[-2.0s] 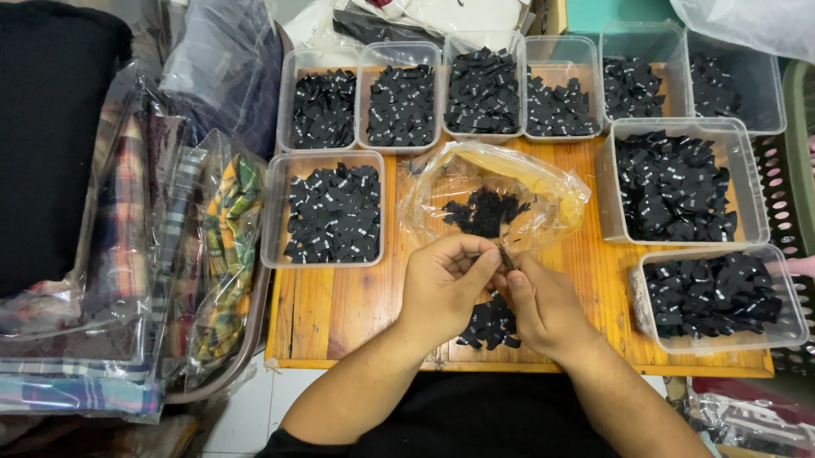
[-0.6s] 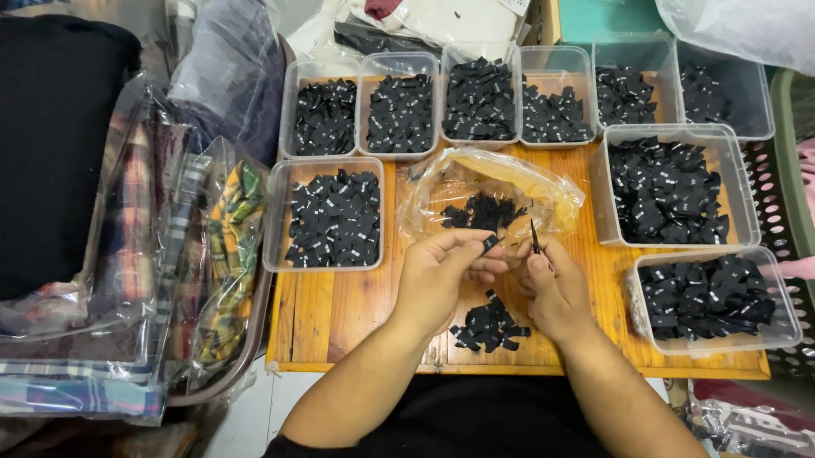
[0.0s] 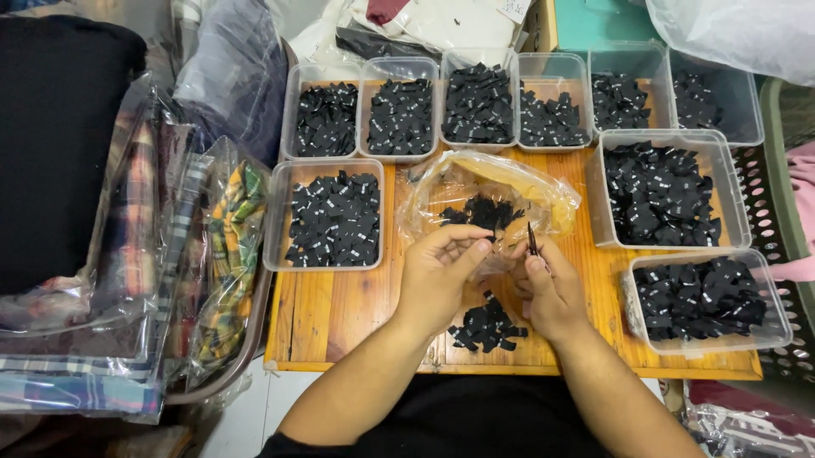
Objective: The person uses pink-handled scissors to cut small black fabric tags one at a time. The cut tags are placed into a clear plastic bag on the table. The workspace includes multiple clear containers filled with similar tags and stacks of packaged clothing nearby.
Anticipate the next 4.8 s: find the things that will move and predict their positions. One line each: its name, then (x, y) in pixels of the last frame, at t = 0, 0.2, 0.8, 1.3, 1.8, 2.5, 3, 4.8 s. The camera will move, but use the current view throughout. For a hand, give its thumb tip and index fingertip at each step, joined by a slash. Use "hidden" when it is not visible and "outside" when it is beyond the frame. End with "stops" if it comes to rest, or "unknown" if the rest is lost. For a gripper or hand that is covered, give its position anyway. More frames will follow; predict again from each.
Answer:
pink-handled scissors: (534, 249) (534, 249) (525, 254) (505, 261) (503, 260) (501, 259) (499, 258) hidden
right hand: (538, 256)/(517, 255) (535, 256)/(513, 256) (535, 257)/(511, 273) (512, 272)/(499, 279) (510, 260)/(490, 275) (512, 267)/(497, 285) (508, 259)/(495, 283) unknown

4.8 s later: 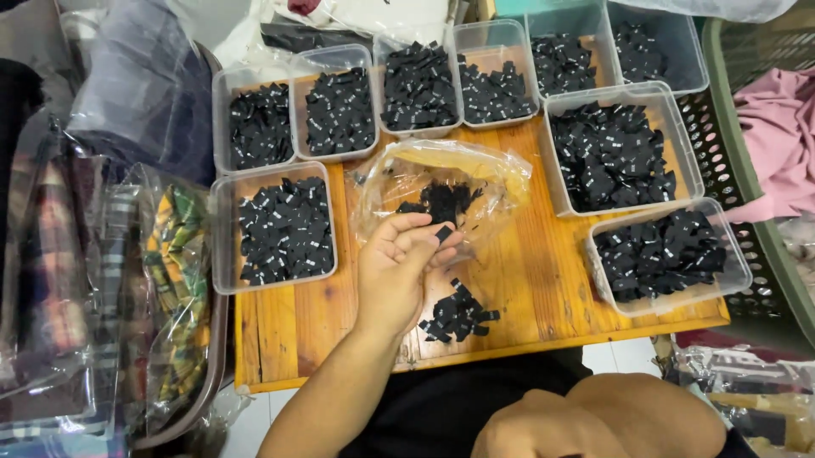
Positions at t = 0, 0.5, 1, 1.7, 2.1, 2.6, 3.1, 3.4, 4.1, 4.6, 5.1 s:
pink-handled scissors: hidden (575, 389) (536, 217) (714, 31) (697, 52) (666, 97) (481, 291) (477, 300) (479, 294) (488, 287) (502, 278)
small black fabric tag: (443, 233) (454, 239) (475, 241) hidden hidden hidden hidden hidden hidden hidden hidden
left hand: (436, 237)/(430, 222) (449, 245)/(436, 225) (461, 244)/(451, 217) (448, 228)/(448, 205) (440, 226)/(442, 204) (440, 238)/(443, 227) (429, 326)/(434, 306) (428, 338)/(432, 313) (426, 319)/(432, 302) (448, 315)/(449, 289) (450, 311)/(457, 289)

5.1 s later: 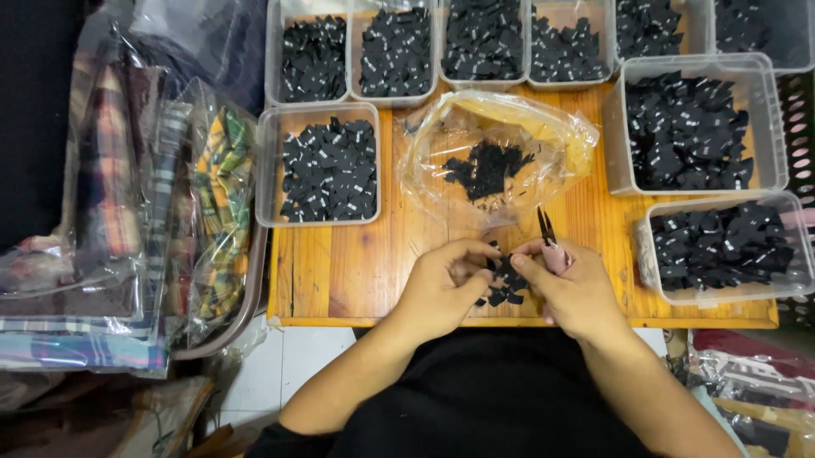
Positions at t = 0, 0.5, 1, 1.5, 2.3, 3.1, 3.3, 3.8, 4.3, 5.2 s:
pink-handled scissors: (551, 248) (560, 228) (550, 217) (536, 203) (519, 222) (513, 215) (509, 216) stops
small black fabric tag: (502, 266) (507, 225) (505, 176) (505, 179) (506, 193) (499, 192) (499, 195) stops
left hand: (491, 274)/(502, 254) (505, 237)/(503, 223) (499, 185)/(501, 175) (501, 189)/(502, 180) (503, 197)/(503, 189) (497, 198)/(498, 194) (498, 197)/(500, 192) (496, 198)/(501, 197) stops
right hand: (516, 259)/(516, 256) (519, 228)/(511, 221) (515, 218)/(509, 203) (539, 212)/(512, 226) (521, 230)/(511, 251) (514, 229)/(505, 242) (513, 225)/(498, 238) (513, 217)/(491, 232) (516, 221)/(492, 233) (514, 218)/(489, 240)

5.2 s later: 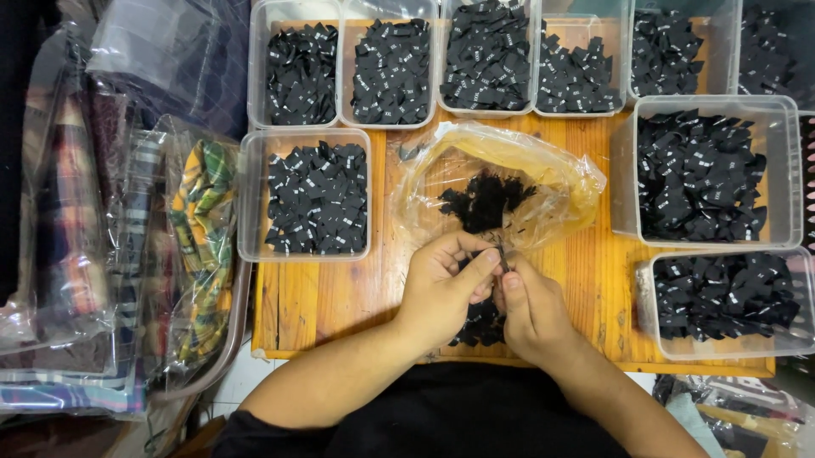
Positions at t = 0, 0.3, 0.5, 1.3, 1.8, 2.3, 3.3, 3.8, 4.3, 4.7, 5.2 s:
pink-handled scissors: (506, 265) (505, 264) (503, 263) (519, 257) (558, 267) (545, 274) (568, 279) (570, 272) (562, 266) (556, 269) (520, 281)
small black fabric tag: (497, 251) (496, 250) (495, 249) (492, 243) (484, 257) (490, 275) (496, 272) (514, 274) (513, 274) (510, 266) (506, 272)
small black fabric tag: (462, 263) (462, 262) (461, 262) (457, 259) (464, 279) (468, 290) (459, 272) stops
left hand: (493, 252)/(497, 252) (491, 252)/(496, 252) (491, 253)/(495, 253) (489, 246)/(493, 242) (471, 246)/(508, 245) (480, 263)/(518, 242) (496, 268)/(492, 264) (512, 283)/(515, 266) (512, 282)/(513, 266) (506, 268)/(509, 257) (505, 265)/(507, 256)
right hand: (514, 271)/(487, 288) (512, 271)/(488, 292) (511, 269)/(489, 295) (531, 258)/(510, 283) (525, 267)/(522, 263) (506, 272)/(506, 260) (524, 278)/(525, 261) (523, 273)/(525, 265) (525, 271)/(523, 272) (522, 273)/(514, 266) (527, 294)/(515, 289)

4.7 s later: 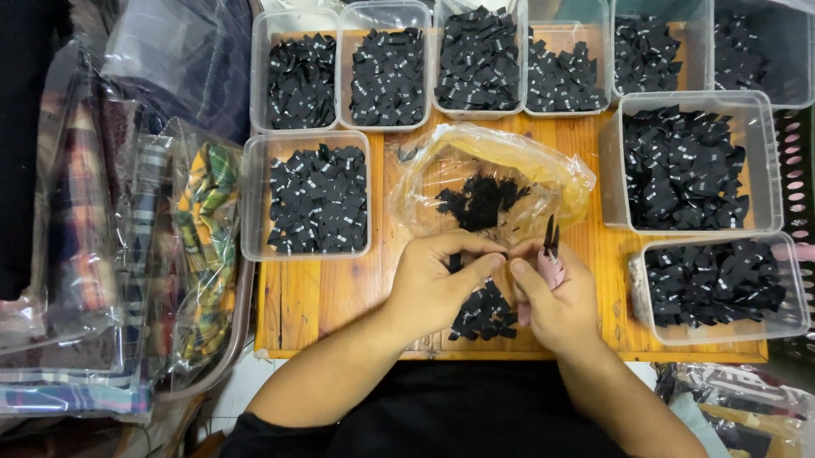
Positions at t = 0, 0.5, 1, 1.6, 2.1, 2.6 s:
pink-handled scissors: (550, 258) (517, 272) (513, 272) (507, 267) (499, 257) (512, 252)
small black fabric tag: (506, 256) (502, 258) (501, 258) (498, 255) (489, 244) (490, 241)
left hand: (502, 256)/(504, 245) (501, 252)/(503, 243) (503, 255)/(500, 249) (499, 250)/(498, 244) (488, 243)/(490, 239) (482, 242)/(487, 236)
right hand: (517, 263)/(510, 257) (523, 284)/(512, 281) (517, 278)/(502, 279) (518, 275)/(500, 287) (510, 258)/(500, 292) (527, 252)/(509, 283)

